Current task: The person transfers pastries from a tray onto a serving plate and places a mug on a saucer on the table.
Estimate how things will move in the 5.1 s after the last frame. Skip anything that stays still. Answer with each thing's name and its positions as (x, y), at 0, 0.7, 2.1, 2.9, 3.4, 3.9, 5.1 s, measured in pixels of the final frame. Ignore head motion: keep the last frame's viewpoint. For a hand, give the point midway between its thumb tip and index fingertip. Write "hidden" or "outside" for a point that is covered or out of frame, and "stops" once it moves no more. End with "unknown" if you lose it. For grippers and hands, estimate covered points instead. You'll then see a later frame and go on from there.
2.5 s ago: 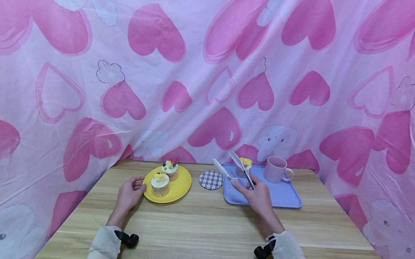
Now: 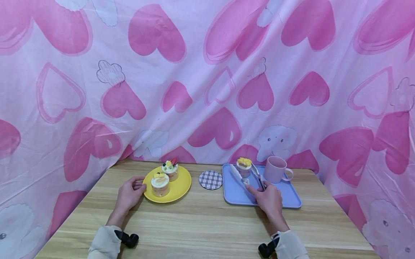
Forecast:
metal tongs with white tips: (254, 182) (254, 183) (252, 183) (247, 183) (245, 181) (241, 182) (227, 187)
cupcake with yellow fruit topping: (244, 168) (243, 167) (240, 166) (234, 166) (231, 163) (227, 164) (211, 171)
right hand: (254, 190) (253, 190) (253, 186) (249, 185) (247, 183) (242, 184) (227, 189)

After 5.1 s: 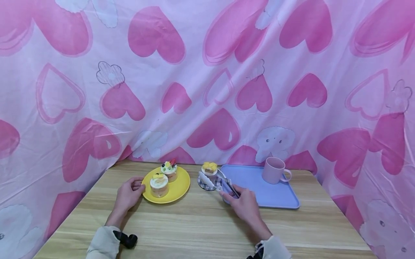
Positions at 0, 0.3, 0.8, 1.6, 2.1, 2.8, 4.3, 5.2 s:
metal tongs with white tips: (226, 188) (222, 190) (218, 191) (211, 193) (205, 193) (202, 193) (199, 195) (204, 195)
cupcake with yellow fruit topping: (209, 171) (205, 173) (201, 174) (193, 178) (187, 178) (183, 178) (177, 179) (177, 180)
right hand: (225, 189) (221, 192) (217, 195) (211, 195) (204, 198) (199, 198) (198, 203) (203, 200)

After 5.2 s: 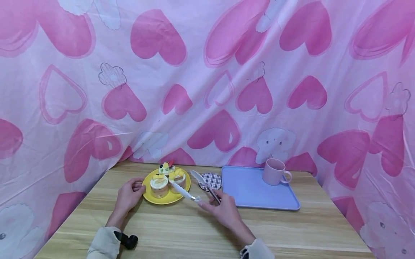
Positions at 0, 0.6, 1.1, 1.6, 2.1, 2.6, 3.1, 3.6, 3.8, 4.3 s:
metal tongs with white tips: (205, 196) (213, 195) (218, 196) (226, 195) (239, 197) (251, 200) (263, 202) (273, 204) stops
right hand: (203, 201) (212, 200) (217, 202) (225, 197) (238, 197) (254, 198) (267, 201) (279, 203) (279, 204) (280, 207)

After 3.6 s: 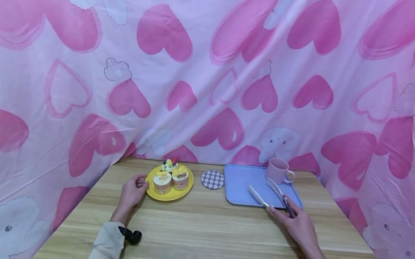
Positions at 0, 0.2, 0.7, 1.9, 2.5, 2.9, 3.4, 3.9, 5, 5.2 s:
metal tongs with white tips: (276, 204) (276, 204) (278, 206) (282, 213) (281, 208) stops
left hand: (146, 181) (146, 181) (146, 181) (146, 181) (145, 175) (161, 164) (197, 176) (208, 182) stops
right hand: (282, 203) (282, 203) (283, 206) (285, 211) (294, 200) (299, 190) (299, 178) (289, 172) stops

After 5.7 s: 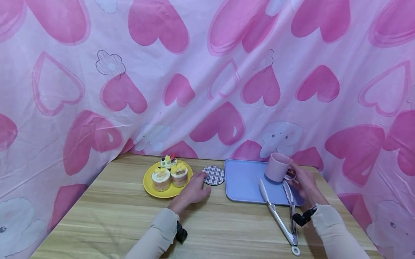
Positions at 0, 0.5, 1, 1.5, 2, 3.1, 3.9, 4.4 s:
pink mug: (278, 166) (272, 162) (262, 161) (250, 162) (243, 162) (229, 164) (220, 165) (216, 166)
right hand: (292, 164) (286, 158) (277, 157) (264, 157) (256, 156) (242, 158) (230, 159) (226, 160)

